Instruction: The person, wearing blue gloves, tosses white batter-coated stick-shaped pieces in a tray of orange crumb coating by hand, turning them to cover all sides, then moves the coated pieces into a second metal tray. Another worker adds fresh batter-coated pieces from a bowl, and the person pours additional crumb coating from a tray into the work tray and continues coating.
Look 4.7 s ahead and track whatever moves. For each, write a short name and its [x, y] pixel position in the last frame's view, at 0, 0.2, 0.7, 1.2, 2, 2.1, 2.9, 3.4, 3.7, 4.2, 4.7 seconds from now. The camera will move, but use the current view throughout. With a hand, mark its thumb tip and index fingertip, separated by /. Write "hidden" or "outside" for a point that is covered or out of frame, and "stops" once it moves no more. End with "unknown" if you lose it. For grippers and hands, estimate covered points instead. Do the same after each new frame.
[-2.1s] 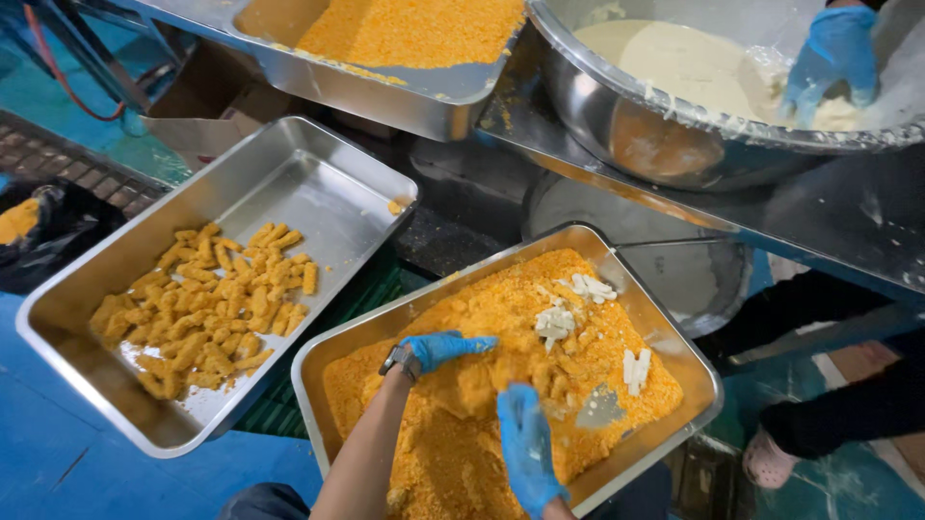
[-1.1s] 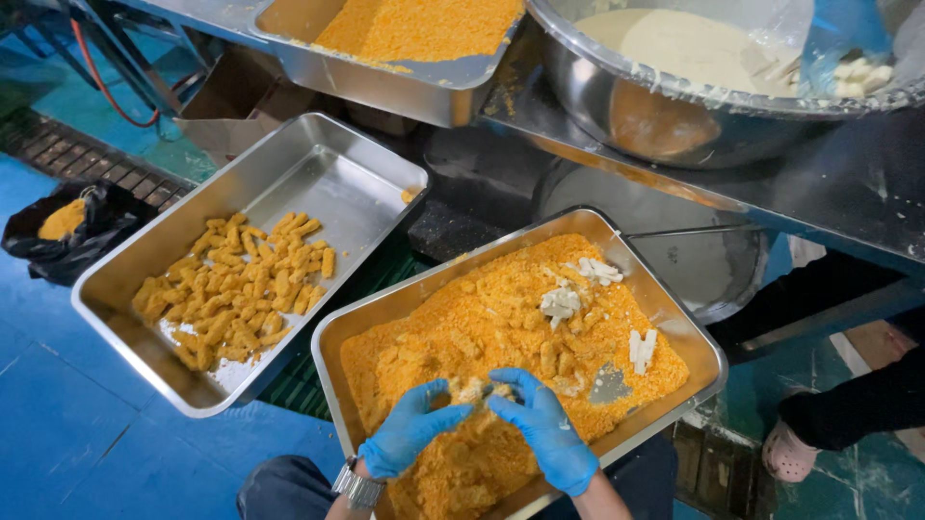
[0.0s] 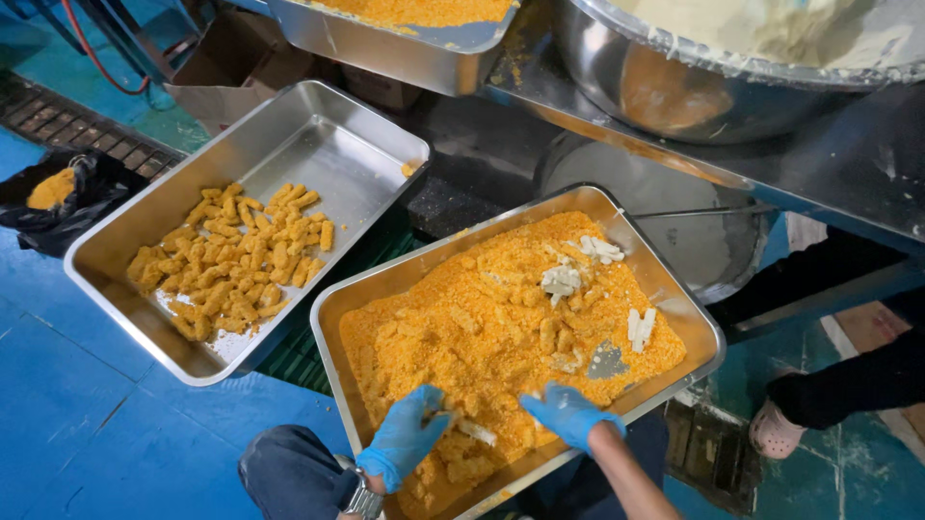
bunch of crumb-coated sticks: [468, 433] [464, 435] [463, 430] [435, 389] [438, 401] [452, 410] [447, 357] [462, 363] [484, 296] [477, 281] [444, 313]
left hand: [448, 420]/[440, 399] [446, 436]/[438, 399] [434, 400]/[405, 381] [456, 425]/[440, 384] [409, 404]/[404, 377] [421, 436]/[408, 404] [425, 359]/[418, 332] [431, 265]/[430, 265] [474, 245]/[475, 248] [484, 257]/[475, 258] [439, 278]/[425, 273]
right hand: [523, 401]/[550, 405] [482, 389]/[492, 391] [494, 370]/[488, 373] [408, 282]/[420, 278] [446, 369]/[445, 374] [485, 374]/[502, 379] [456, 307]/[460, 303] [542, 359]/[535, 354] [529, 285]/[497, 277] [490, 260]/[498, 238] [459, 320]/[475, 296]

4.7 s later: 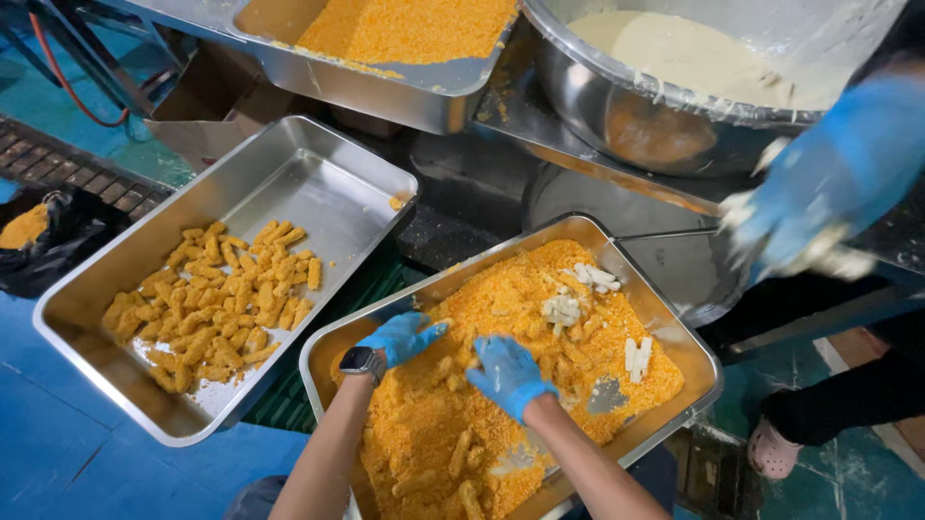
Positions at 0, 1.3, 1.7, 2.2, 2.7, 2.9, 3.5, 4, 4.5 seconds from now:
bunch of crumb-coated sticks: [448, 364] [510, 368] [512, 339] [522, 365] [520, 406] [508, 425] [476, 418] [478, 438] [483, 459]
left hand: [442, 327]/[426, 320] [461, 291]/[446, 320] [480, 283]/[487, 287] [520, 354]/[513, 340] [511, 410]/[513, 390] [483, 441]/[473, 408] [480, 481]/[456, 429] [473, 486]/[460, 451] [476, 471]/[448, 433]
right hand: [465, 373]/[480, 345] [605, 348]/[601, 357] [571, 323]/[537, 316] [551, 361]/[549, 337] [546, 405]/[541, 383] [578, 380]/[585, 388] [493, 346]/[491, 339] [441, 378]/[449, 355] [484, 421]/[481, 412]

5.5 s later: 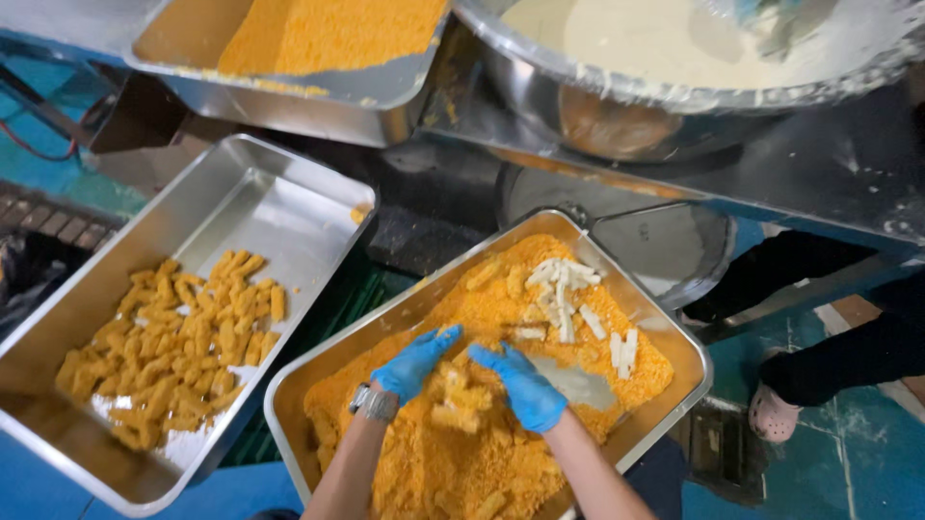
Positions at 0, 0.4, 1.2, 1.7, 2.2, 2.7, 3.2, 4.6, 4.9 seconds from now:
bunch of crumb-coated sticks: [462, 390] [463, 445] [462, 492] [470, 494] [477, 504] [474, 481] [464, 488] [473, 506] [471, 501]
left hand: [456, 333]/[462, 326] [434, 439]/[426, 398] [433, 442]/[427, 420] [433, 481]/[427, 458] outside/[434, 464] [463, 471]/[423, 427] [435, 458]/[417, 440] [423, 490]/[387, 459] [416, 476]/[403, 468]
right hand: [481, 350]/[472, 337] [494, 419]/[499, 399] [454, 446]/[454, 425] [450, 391]/[461, 387] [464, 456]/[481, 422] [457, 435]/[455, 430] [472, 411]/[488, 407] [538, 407]/[549, 393] [519, 427]/[504, 409]

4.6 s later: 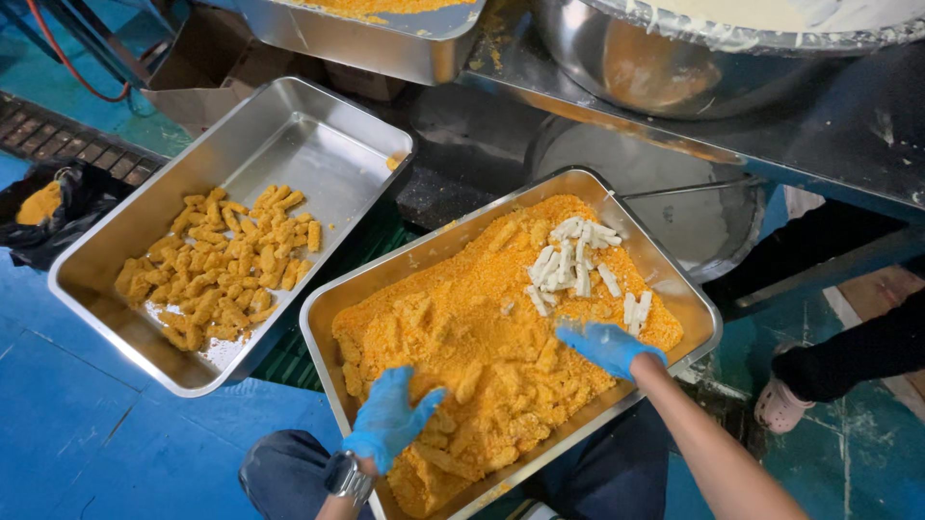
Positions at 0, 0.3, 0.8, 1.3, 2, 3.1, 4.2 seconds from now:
bunch of crumb-coated sticks: [484, 412] [483, 411] [465, 396] [488, 410] [482, 374] [511, 314] [511, 314]
pile of white battered sticks: [569, 260] [569, 260] [569, 260] [569, 260] [569, 260] [582, 274] [586, 279]
left hand: [441, 396]/[409, 369] [436, 381]/[422, 381] [435, 398]/[420, 373] [474, 373]/[459, 329] [483, 350]/[475, 315] [529, 212]/[529, 219] [560, 244]/[570, 264]
right hand: [551, 336]/[562, 331] [532, 356]/[518, 346] [474, 374]/[486, 365] [541, 358]/[557, 373] [511, 303]/[506, 301] [563, 186]/[567, 195] [611, 256]/[592, 255]

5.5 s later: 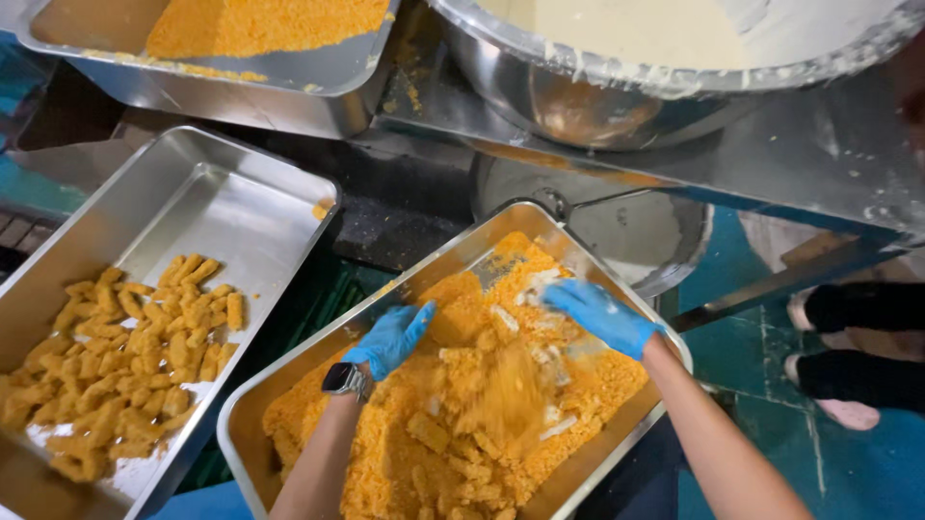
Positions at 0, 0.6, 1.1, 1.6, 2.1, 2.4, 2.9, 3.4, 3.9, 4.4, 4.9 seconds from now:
bunch of crumb-coated sticks: [448, 455] [448, 455] [448, 455] [448, 455] [448, 455] [448, 455] [394, 450] [403, 440] [463, 448] stops
pile of white battered sticks: [523, 329] [522, 330] [538, 321] [526, 350] [531, 352] [498, 382] [498, 382] [498, 382] [535, 376] [541, 349] [545, 348]
left hand: [429, 314]/[422, 316] [485, 332]/[467, 317] [452, 315]/[446, 301] [422, 335]/[396, 336] [498, 304]/[504, 294] [391, 351]/[383, 324] [317, 385]/[307, 393] [333, 345]/[358, 362] [525, 326]/[521, 311] [482, 306]/[464, 288] [532, 340]/[509, 309]
right hand: [559, 299]/[547, 297] [526, 329]/[513, 330] [521, 325]/[531, 286] [501, 331]/[507, 324] [536, 292]/[544, 296] [509, 294]/[512, 276] [406, 374]/[386, 345] [354, 346]/[374, 358] [531, 315]/[531, 311] [541, 266]/[548, 261] [514, 287]/[520, 296]

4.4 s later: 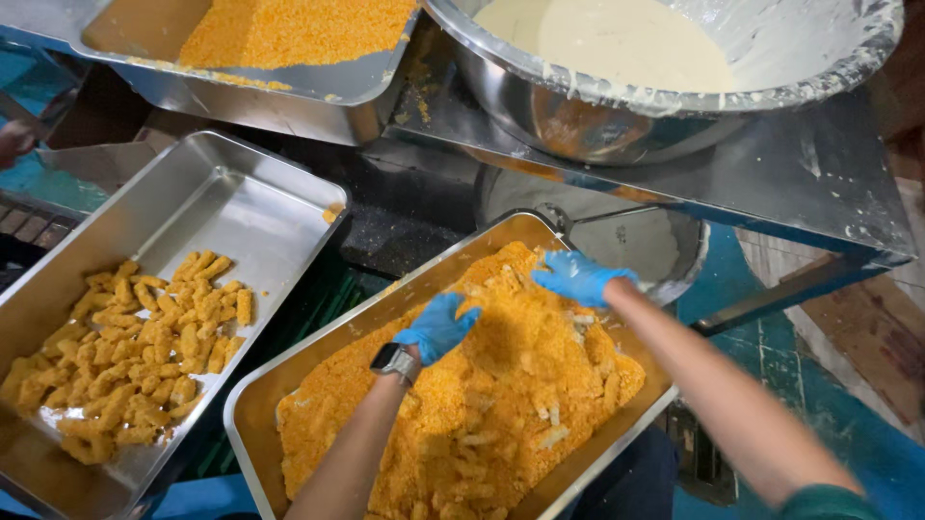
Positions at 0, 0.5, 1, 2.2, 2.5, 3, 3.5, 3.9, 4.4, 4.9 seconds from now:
pile of white battered sticks: [535, 354] [539, 354] [554, 369] [530, 327] [524, 335] [478, 329] [457, 332] stops
left hand: [480, 312]/[464, 294] [527, 345]/[506, 316] [532, 349]/[503, 330] [526, 336]/[524, 322] [503, 332]/[491, 313] [466, 310]/[445, 298] [518, 404]/[493, 375] outside outside outside
right hand: [536, 274]/[544, 270] [510, 294]/[517, 304] [539, 321]/[545, 317] [520, 285]/[523, 291] [541, 305]/[552, 296] [489, 304]/[501, 284] [559, 332]/[561, 327] [567, 397]/[571, 384] [565, 408]/[571, 393] [558, 407]/[565, 389]

